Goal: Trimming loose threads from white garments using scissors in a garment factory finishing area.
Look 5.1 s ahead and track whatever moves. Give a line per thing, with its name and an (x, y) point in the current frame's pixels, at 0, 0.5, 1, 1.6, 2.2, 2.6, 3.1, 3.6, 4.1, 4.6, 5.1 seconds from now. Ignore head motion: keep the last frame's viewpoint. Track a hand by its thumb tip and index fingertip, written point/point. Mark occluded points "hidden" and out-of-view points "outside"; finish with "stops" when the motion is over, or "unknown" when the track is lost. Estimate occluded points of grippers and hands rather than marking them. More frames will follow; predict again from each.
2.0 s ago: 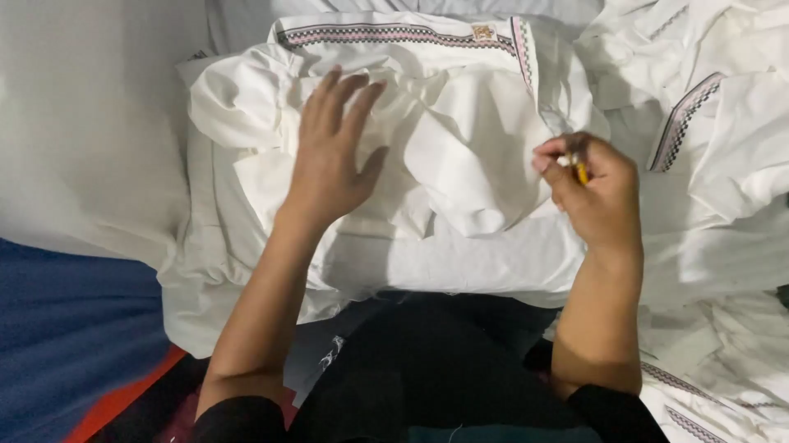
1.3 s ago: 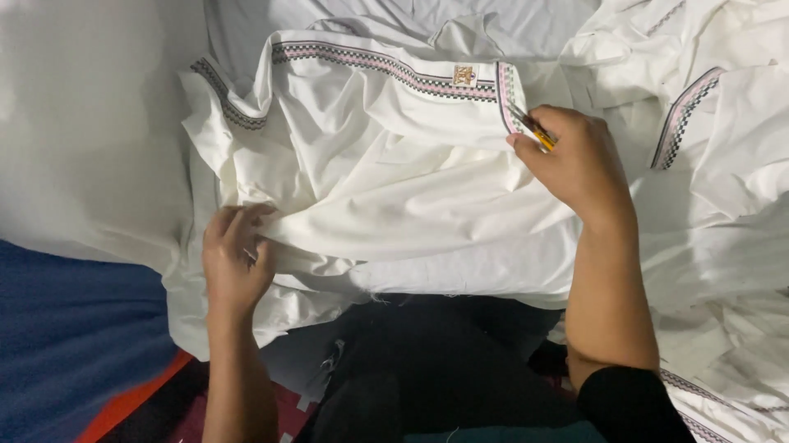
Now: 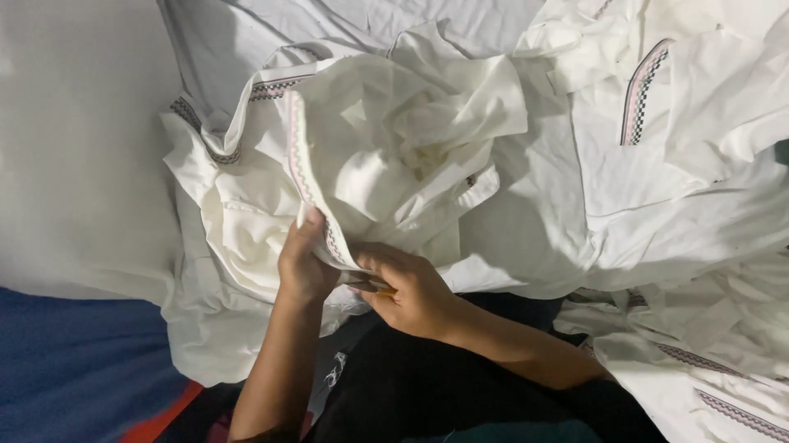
yellow-handled thread snips: (370, 284) (391, 256) (357, 328) (500, 217) (461, 191) (506, 167) (575, 150) (442, 189) (508, 165) (470, 181) (457, 182)
left hand: (315, 221)/(336, 203) (306, 241)/(314, 215) (294, 194)/(280, 207) (292, 204)/(287, 189) (341, 187)/(355, 170) (386, 207)/(370, 156) (315, 152)/(282, 112) (370, 160)/(340, 127) (388, 200)/(353, 119) (361, 166)/(346, 137) (372, 190)/(368, 138)
right hand: (346, 281)/(341, 256) (372, 246)/(382, 239) (351, 321)/(347, 303) (447, 233)/(454, 200) (438, 179)/(444, 173) (455, 202)/(471, 161) (516, 148)/(544, 145) (416, 181)/(444, 157) (482, 161)/(487, 161) (430, 189)/(452, 166) (402, 226)/(441, 154)

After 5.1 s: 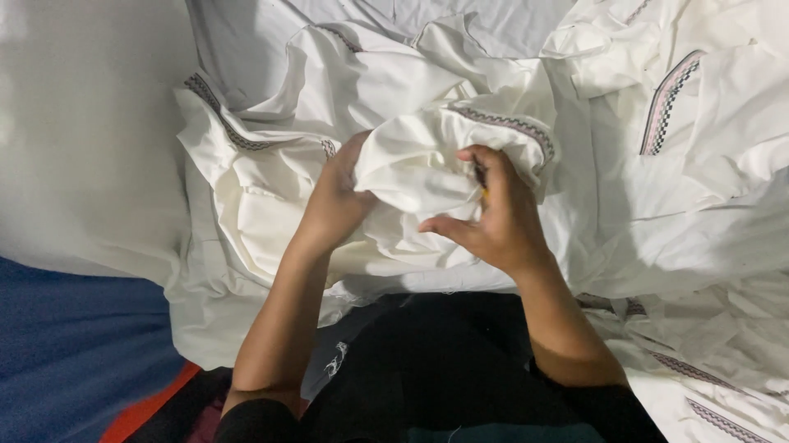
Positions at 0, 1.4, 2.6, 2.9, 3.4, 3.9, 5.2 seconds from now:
white garment with patterned trim: (382, 154) (381, 154) (383, 158) (384, 156) (379, 154) (373, 157) (410, 156)
yellow-handled thread snips: (481, 182) (466, 157) (490, 155) (497, 154) (543, 191) hidden outside
left hand: (393, 185)/(392, 131) (388, 199)/(383, 137) (404, 191)/(392, 123) (384, 187)/(378, 136) (381, 176)/(361, 123) (367, 177)/(360, 137) (188, 33)/(126, 9)
right hand: (421, 223)/(466, 152) (440, 187)/(454, 163) (439, 199)/(476, 147) (445, 206)/(455, 166) (486, 173)/(521, 157) (421, 218)/(419, 214) outside

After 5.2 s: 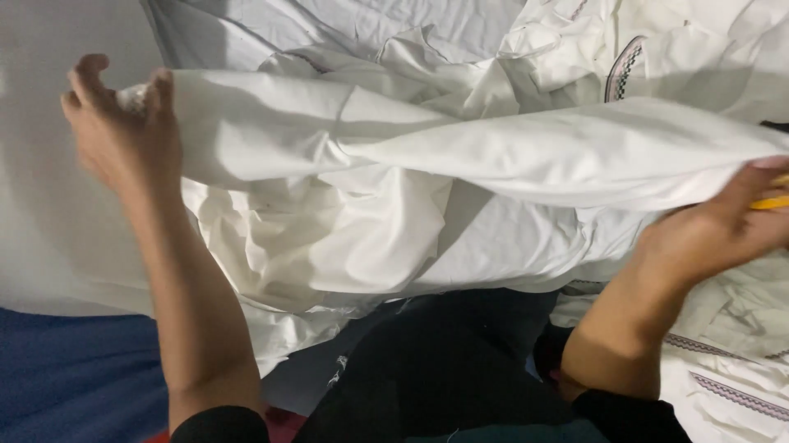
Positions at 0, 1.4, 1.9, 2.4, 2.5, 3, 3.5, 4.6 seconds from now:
white garment with patterned trim: (376, 166) (330, 170) (336, 172) (344, 175) (347, 174) (350, 168) (352, 173) (348, 168)
yellow-handled thread snips: (772, 193) (475, 232) (496, 206) (470, 233) (472, 229) (500, 210) (482, 199) (491, 219)
left hand: (160, 80)/(100, 65) (375, 207)/(369, 177) (405, 234)/(378, 214) (382, 220)/(391, 217) (390, 219)/(401, 219) (411, 229)/(385, 195) (398, 215)/(405, 228) (391, 200)/(413, 229)
right hand: (774, 161)/(768, 176) (432, 239)/(455, 211) (462, 204)/(474, 196) (435, 228)/(445, 211) (447, 216)/(451, 214) (475, 207)/(470, 208) (473, 201)/(457, 210) (452, 215)/(462, 202)

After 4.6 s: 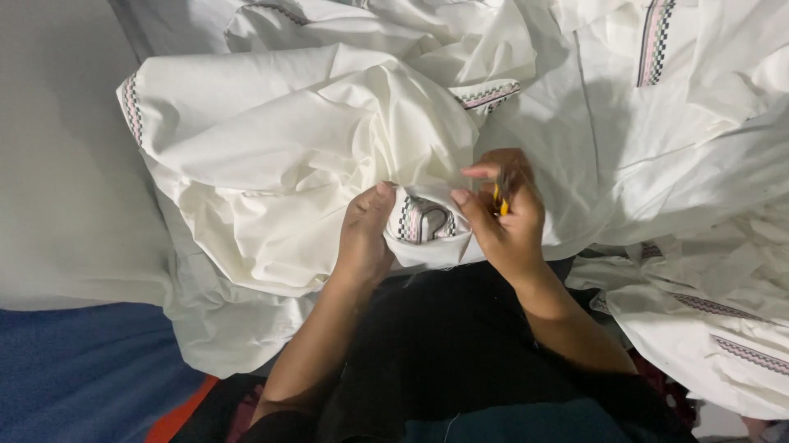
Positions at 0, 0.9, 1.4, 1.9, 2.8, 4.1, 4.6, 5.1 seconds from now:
white garment with patterned trim: (333, 141) (318, 144) (318, 143) (319, 148) (317, 170) (310, 165) (322, 162) (326, 156)
yellow-handled thread snips: (502, 194) (515, 195) (486, 212) (479, 223) (476, 261) (568, 225) (551, 217) (548, 224)
left hand: (385, 177)/(412, 209) (442, 267)/(432, 192) (433, 234)/(420, 236) (436, 241)/(424, 218) (436, 291)/(414, 222) (425, 236)/(395, 197) (376, 218)/(387, 225) (415, 231)/(402, 250)
right hand: (457, 191)/(468, 175) (464, 195)/(477, 195) (435, 218)/(449, 193) (444, 210)/(451, 216) (441, 243)/(464, 242) (523, 219)/(522, 243) (503, 221)/(518, 208) (508, 209)/(522, 202)

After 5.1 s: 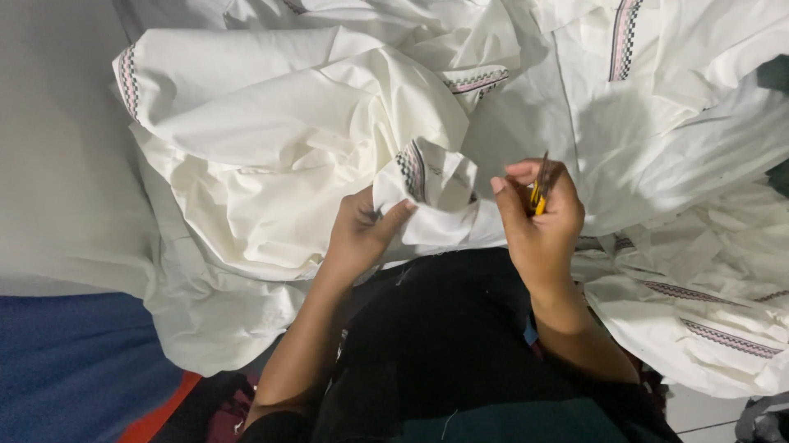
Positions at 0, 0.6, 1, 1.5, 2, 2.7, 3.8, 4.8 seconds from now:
yellow-handled thread snips: (540, 191) (509, 187) (498, 194) (501, 195) (491, 179) (434, 190) (429, 204) (489, 198)
left hand: (413, 204)/(400, 224) (408, 203)/(397, 206) (391, 196)/(393, 208) (377, 178)/(375, 199) (363, 180)/(362, 198) (418, 178)/(417, 162) (392, 173)/(392, 178) (313, 176)/(319, 170)
right hand: (502, 178)/(516, 171) (469, 194)/(479, 186) (454, 208)/(454, 172) (453, 208)/(468, 205) (454, 181)/(463, 159) (431, 164)/(430, 174) (435, 191)/(414, 213) (456, 208)/(468, 178)

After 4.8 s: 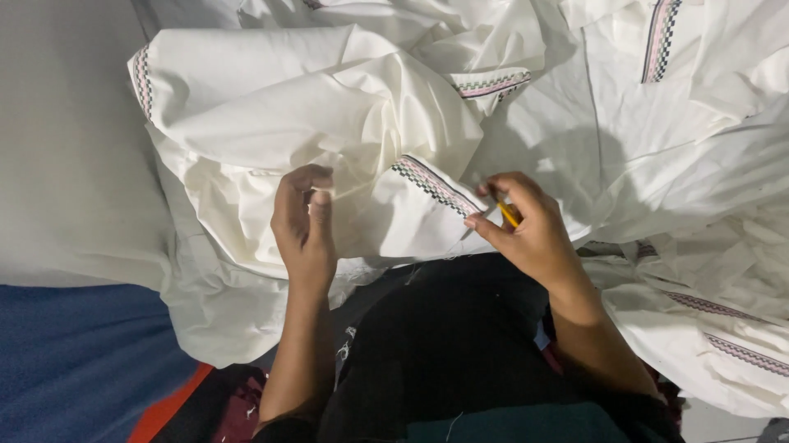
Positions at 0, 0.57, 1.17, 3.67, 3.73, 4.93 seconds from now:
white garment with patterned trim: (333, 129) (328, 136) (329, 145) (355, 120) (360, 132) (390, 133)
yellow-handled thread snips: (504, 209) (553, 201) (477, 238) hidden hidden outside
left hand: (322, 188)/(328, 179) (402, 243)/(390, 223) (385, 233)/(380, 228) unknown
right hand: (470, 219)/(483, 188) (526, 214)/(522, 200) (447, 254)/(444, 224) outside outside (480, 28)/outside

